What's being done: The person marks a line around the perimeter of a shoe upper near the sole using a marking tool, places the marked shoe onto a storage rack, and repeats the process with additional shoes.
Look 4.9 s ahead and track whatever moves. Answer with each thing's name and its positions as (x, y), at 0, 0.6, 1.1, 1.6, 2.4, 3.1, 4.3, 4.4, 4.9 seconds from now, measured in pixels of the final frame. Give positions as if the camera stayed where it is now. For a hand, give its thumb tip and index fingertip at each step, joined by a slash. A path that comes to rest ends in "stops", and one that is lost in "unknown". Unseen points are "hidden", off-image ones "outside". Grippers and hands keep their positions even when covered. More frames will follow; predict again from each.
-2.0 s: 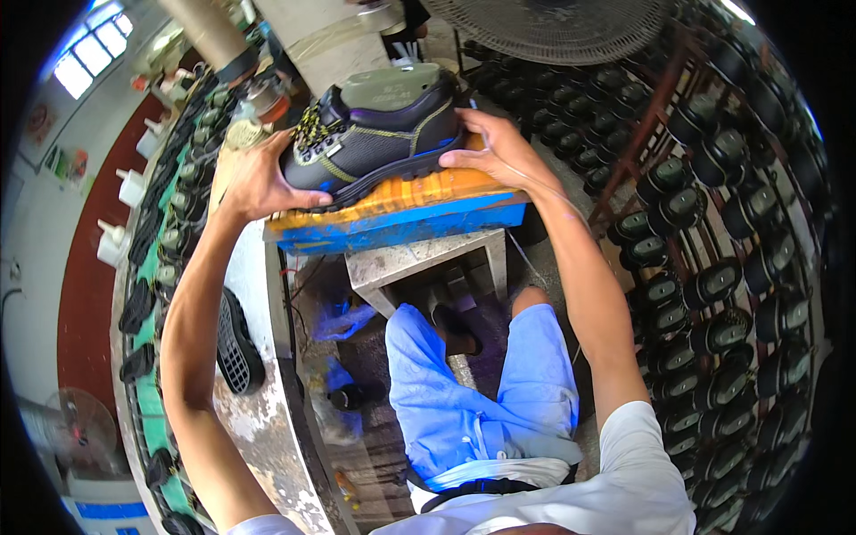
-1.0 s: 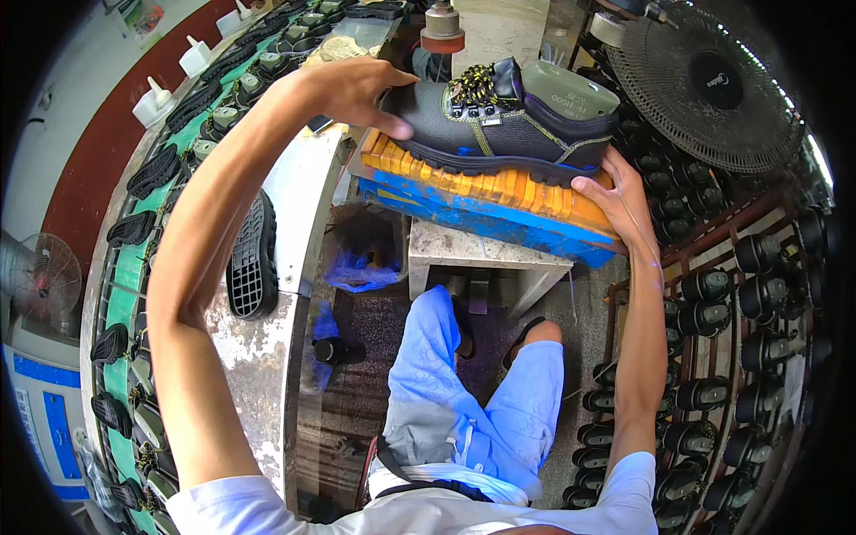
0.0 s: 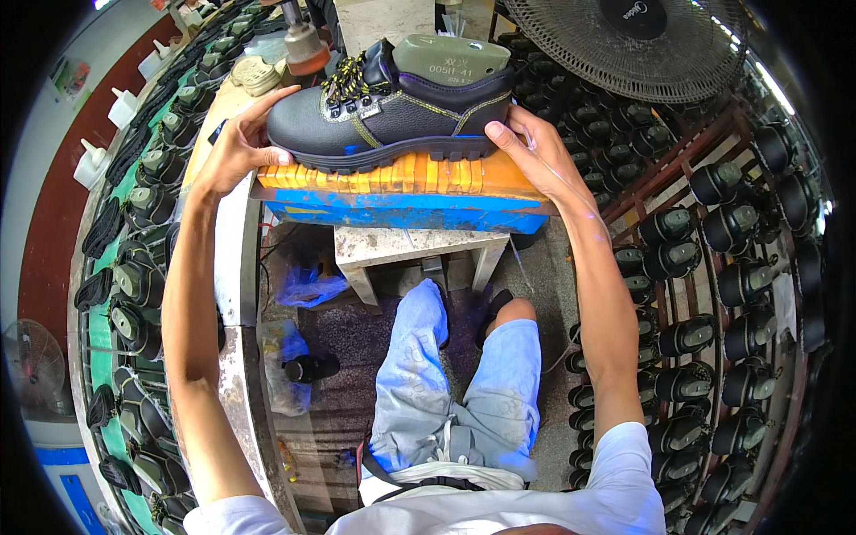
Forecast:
black shoe upper on green last: (395, 100) (383, 117) (458, 142) (443, 158) (397, 118) (419, 123) (424, 95) (422, 94) (394, 118)
marking pen with thin tube: hidden (584, 189) (506, 278) (490, 269) (488, 169) (413, 218) (609, 213) (626, 223) (515, 152)
orange and blue turntable: (404, 190) (413, 200) (442, 221) (431, 233) (391, 190) (391, 206) (423, 182) (421, 181) (416, 219)
black rubber sole: (391, 154) (394, 174) (428, 213) (403, 244) (379, 149) (409, 173) (426, 139) (424, 136) (410, 185)
left hand: (293, 165)/(297, 88) (315, 191)/(286, 137) (528, 311)/(535, 274) (451, 317)/(457, 298) (314, 193)/(259, 157) (282, 242)/(287, 227) (264, 145)/(272, 129) (262, 157)/(268, 141) (378, 207)/(347, 157)
right hand: (484, 128)/(484, 113) (607, 200)/(582, 174) (525, 296)/(495, 272) (520, 284)/(481, 267) (496, 175)/(473, 157) (434, 231)/(397, 211) (623, 227)/(597, 198) (665, 234)/(629, 187) (457, 192)/(480, 159)

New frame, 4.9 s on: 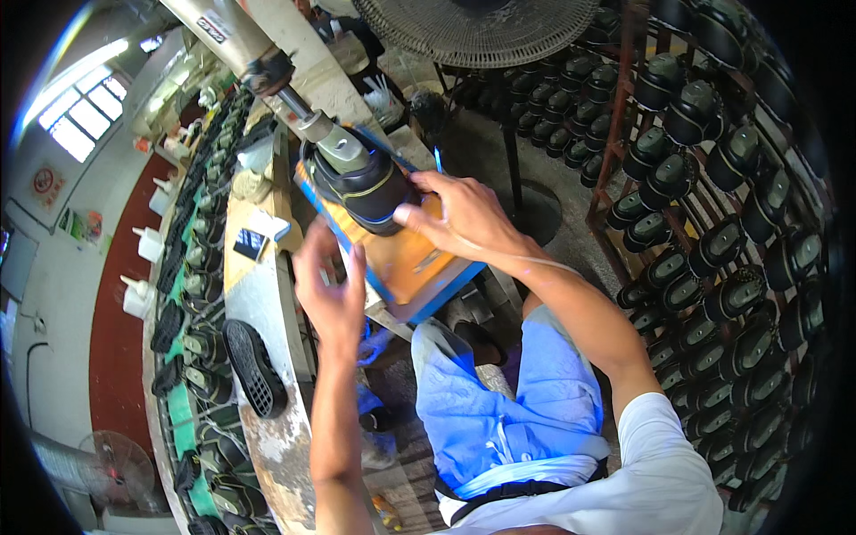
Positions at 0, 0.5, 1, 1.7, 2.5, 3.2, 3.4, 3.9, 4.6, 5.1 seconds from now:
black shoe upper on green last: (358, 181) (335, 151) (558, 249) (622, 207) hidden hidden hidden hidden hidden hidden
black shoe upper on green last: hidden hidden hidden hidden (574, 226) (286, 213) (308, 186) (338, 179) (351, 170) (338, 176)
marking pen with thin tube: (439, 163) hidden hidden hidden hidden (439, 132) (444, 133) hidden hidden hidden
orange and blue turntable: (395, 247) (381, 222) (386, 233) stops
black rubber sole: (368, 223) (359, 187) (348, 189) (348, 189) (348, 189) (381, 176) (374, 185) (362, 211) (368, 205) (355, 214)
left hand: (357, 248)/(323, 222) (335, 179)/(285, 142) (568, 291)/(604, 277) (498, 194)/(497, 179) (508, 189)/(515, 160) (285, 295)/(220, 257) (285, 254)/(239, 201) (303, 246)/(267, 186) (302, 186)/(285, 182) (267, 234)/(266, 196)
right hand: (404, 214)/(421, 182) (379, 193)/(401, 146) (569, 348)/(561, 302) (620, 209)/(607, 214) (584, 291)/(578, 283) (406, 189)/(412, 147) (415, 189)/(412, 146) (414, 181)/(414, 142) (420, 178)/(417, 143) (422, 176)/(416, 139)

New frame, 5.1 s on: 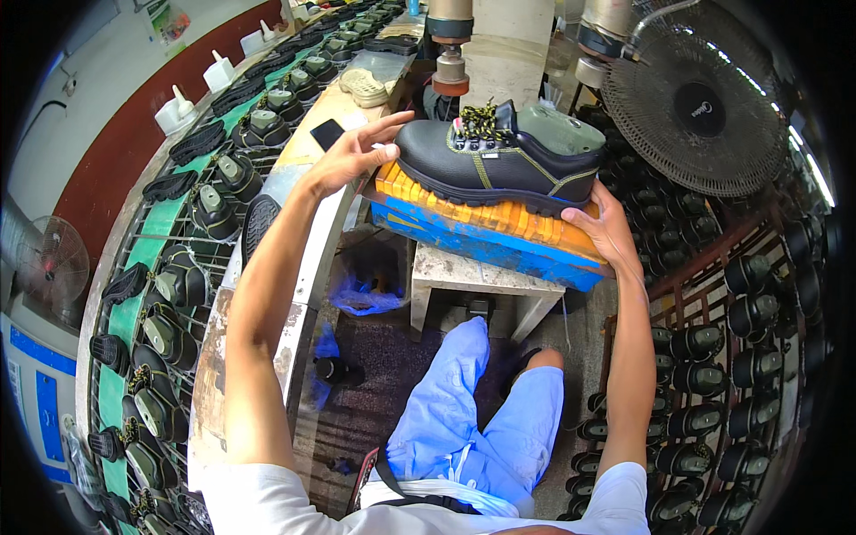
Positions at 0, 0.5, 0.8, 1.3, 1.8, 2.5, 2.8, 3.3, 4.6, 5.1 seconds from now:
black shoe upper on green last: (498, 154) (500, 154) (496, 148) (494, 155) (479, 152) (438, 234) (469, 205) (450, 241) (444, 191) (432, 184)
marking pen with thin tube: hidden hidden hidden hidden hidden (530, 348) (485, 329) (470, 330) (475, 274) (413, 245)
orange and blue turntable: (484, 230) (484, 230) (484, 230) (484, 230) (484, 230) (416, 279) (449, 266) (443, 286) (453, 262) (422, 237)
black rubber sole: (488, 197) (489, 198) (485, 192) (488, 197) (475, 194) (452, 230) (440, 249) (418, 286) (404, 236) (438, 210)
left hand: (402, 151)/(413, 114) (412, 151)/(422, 111) (407, 158)/(416, 110) (400, 167)/(410, 115) (383, 173)/(395, 118) (474, 362)/(488, 329) (526, 358)/(544, 323) (462, 363)/(468, 350) (432, 351)/(430, 328) (298, 255)/(312, 228)
right hand: (561, 211)/(570, 177) (561, 212)/(571, 177) (576, 189)/(574, 166) (568, 196)/(567, 181) (588, 189)/(591, 166) (541, 379)/(523, 350) (500, 349)/(479, 322) (488, 350)/(464, 328) (485, 291)/(464, 265) (425, 257)/(401, 238)

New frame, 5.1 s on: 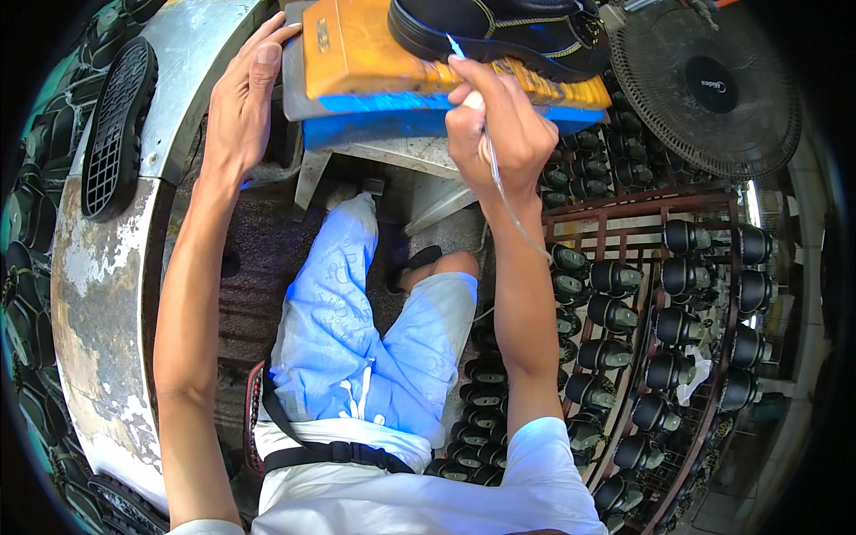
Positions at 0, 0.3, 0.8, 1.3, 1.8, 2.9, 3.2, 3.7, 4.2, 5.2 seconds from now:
black shoe upper on green last: (498, 27) (537, 49) (537, 70) (492, 12) (574, 37) (645, 269) (667, 268) (664, 262) stops
black shoe upper on green last: hidden hidden hidden hidden hidden hidden hidden (552, 254) (507, 266) outside
marking pen with thin tube: (471, 78) (517, 75) (607, 159) (639, 212) (578, 95) hidden hidden hidden hidden (582, 82)
orange and blue turntable: (428, 83) (439, 85) (438, 102) (428, 81) (416, 90) stops
black rubber sole: (488, 56) (488, 44) (491, 62) (465, 48) (480, 58) (486, 23) (486, 23) (486, 23) (486, 23) (487, 40)
left hand: (274, 50)/(298, 27) (275, 24)/(299, 8) outside (268, 50)/(276, 29) (473, 0)/outside (569, 194)/(588, 187) (579, 210)/(590, 199) (574, 233)/(588, 209) (583, 213)/(607, 202) outside
right hand: (476, 99)/(461, 63) (511, 96)/(506, 63) (603, 170)/(603, 146) (655, 227)/(646, 183) (495, 89)/(553, 76) (538, 256)/(525, 238) (612, 245)/(596, 228) (557, 259)/(535, 257) (474, 310)/(470, 301) (520, 87)/(545, 57)

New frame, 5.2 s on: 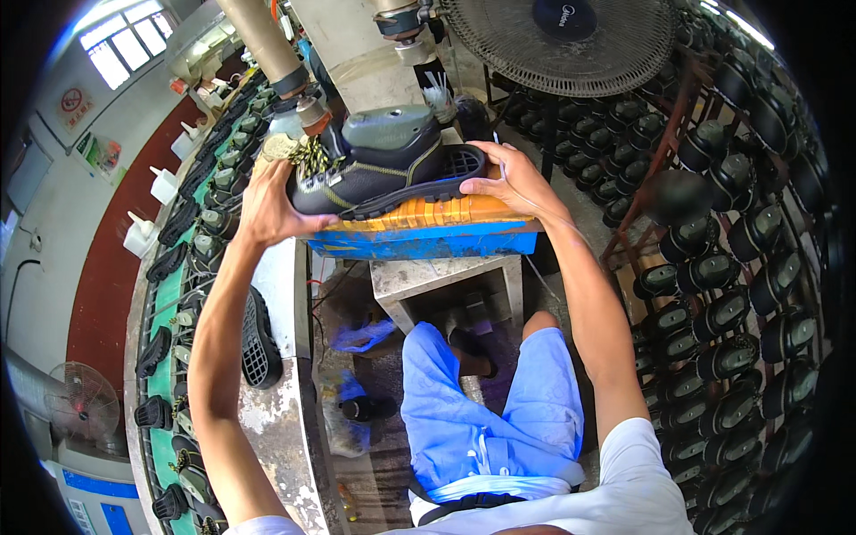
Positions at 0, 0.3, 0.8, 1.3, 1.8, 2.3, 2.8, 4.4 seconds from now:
black shoe upper on green last: (368, 160) (406, 148) (406, 152) (393, 161) (415, 154) (384, 155) (406, 141) hidden
black rubber sole: (415, 185) (410, 193) (415, 194) (399, 202) (419, 199) (397, 201) (416, 181) (363, 190)
left hand: (334, 215)/(295, 168) (367, 202)/(332, 145) (371, 216)/(333, 149) (309, 215)/(311, 161) (374, 366)/(416, 114) (214, 213)/(225, 168) (396, 361)/(400, 357) (388, 380)/(392, 388)
right hand: (460, 190)/(467, 148) (469, 184)/(469, 149) (471, 180)/(469, 145) (467, 184)/(468, 147) (472, 189)/(469, 151) (461, 184)/(457, 136) (476, 170)/(477, 131) (492, 157)/(502, 131)

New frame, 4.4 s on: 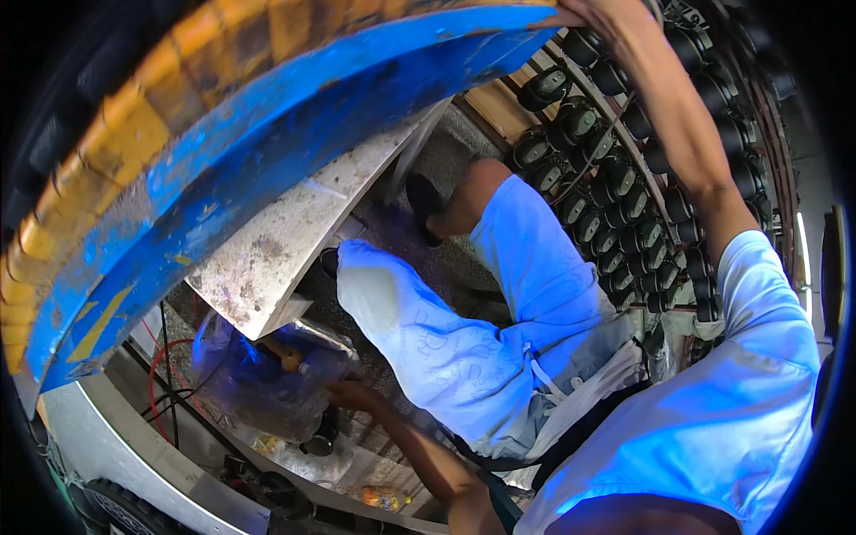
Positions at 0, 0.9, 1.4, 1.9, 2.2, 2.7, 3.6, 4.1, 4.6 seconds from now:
black shoe upper on green last: hidden hidden outside hidden (179, 20) outside outside outside (154, 62)
orange and blue turntable: (227, 147) (227, 147) (227, 147) (227, 147) (227, 147) (227, 147) (227, 147) (227, 147) (263, 183)
black rubber sole: (67, 114) (141, 53) (192, 26) (208, 7) (225, 126) (260, 94) (224, 99) (249, 89) (226, 154)
left hand: (299, 365)/(307, 367) (289, 363)/(294, 366) (281, 405)/(267, 396) unknown
right hand: outside outside outside outside (406, 28)/outside (422, 31)/outside outside outside outside

